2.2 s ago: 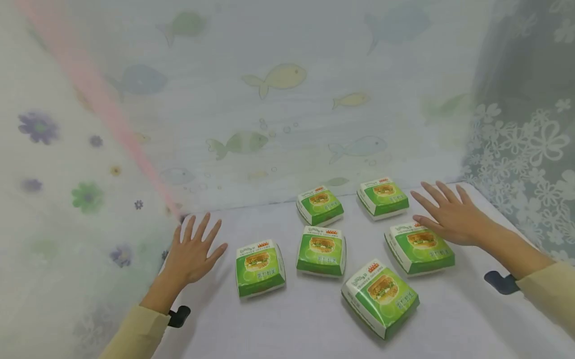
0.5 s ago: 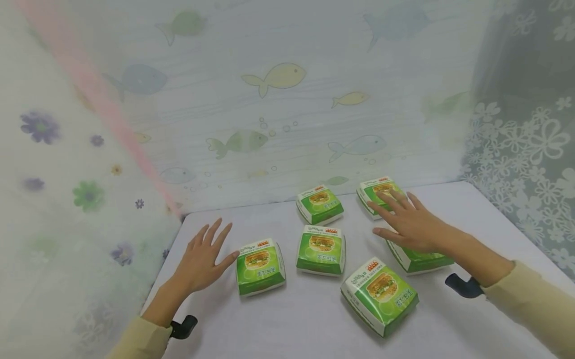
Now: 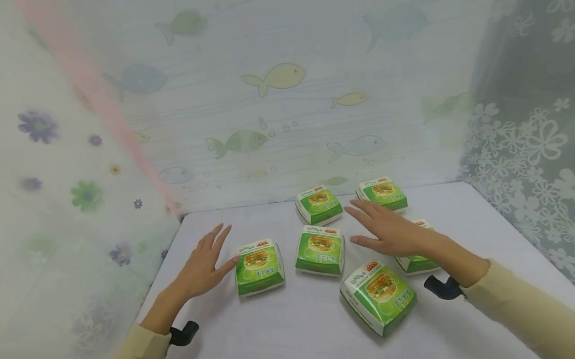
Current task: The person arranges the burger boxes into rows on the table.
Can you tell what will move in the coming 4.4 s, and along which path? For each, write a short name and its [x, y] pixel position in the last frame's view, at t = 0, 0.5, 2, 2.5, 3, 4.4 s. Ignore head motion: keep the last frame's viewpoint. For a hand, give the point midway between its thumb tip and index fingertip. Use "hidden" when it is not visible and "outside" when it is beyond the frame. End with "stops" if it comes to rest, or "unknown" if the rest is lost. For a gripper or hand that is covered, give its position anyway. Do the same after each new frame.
left hand: [233, 242] [232, 248] [234, 262] [234, 266] [237, 267] [240, 268]
right hand: [346, 223] [324, 223] [285, 231] [271, 238] [262, 242] [264, 250]

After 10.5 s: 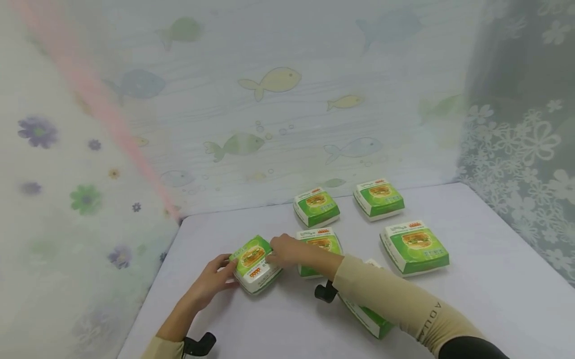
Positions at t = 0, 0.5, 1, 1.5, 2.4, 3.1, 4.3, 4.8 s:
green and white burger box: [256, 263] [257, 264] [258, 264] [258, 264] [257, 260] [255, 246] [257, 226] [258, 218]
left hand: [235, 259] [231, 261] [236, 255] [237, 262] [238, 257] [237, 242] [240, 223] [240, 216]
right hand: [268, 257] [266, 253] [267, 259] [269, 257] [270, 259] [268, 251] [269, 231] [269, 221]

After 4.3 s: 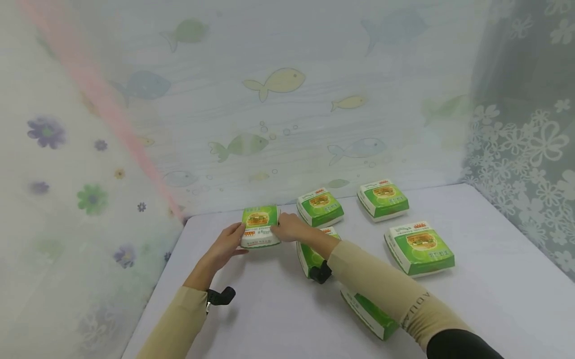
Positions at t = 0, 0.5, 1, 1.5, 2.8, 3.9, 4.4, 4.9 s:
left hand: [244, 223] [244, 216] [243, 215] [243, 215] [236, 219] [245, 231] [265, 240] [286, 248]
right hand: [272, 231] [272, 221] [273, 219] [275, 219] [280, 213] [317, 218] [331, 222] [331, 229]

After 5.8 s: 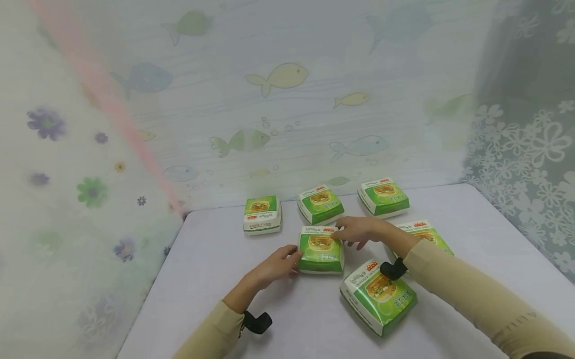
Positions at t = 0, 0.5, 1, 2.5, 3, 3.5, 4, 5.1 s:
right hand: [330, 234] [329, 228] [335, 242] [334, 244] [327, 226] [330, 237] [327, 240] [329, 246]

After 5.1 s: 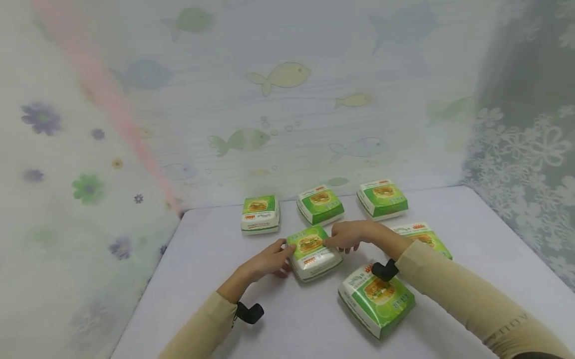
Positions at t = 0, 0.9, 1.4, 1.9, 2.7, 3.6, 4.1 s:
green and white burger box: [314, 252] [312, 252] [311, 250] [303, 249] [281, 254] [260, 263] [253, 267]
left hand: [291, 245] [293, 245] [291, 243] [283, 242] [263, 248] [242, 255] [235, 259]
right hand: [327, 247] [326, 253] [324, 250] [317, 250] [298, 256] [276, 267] [268, 271]

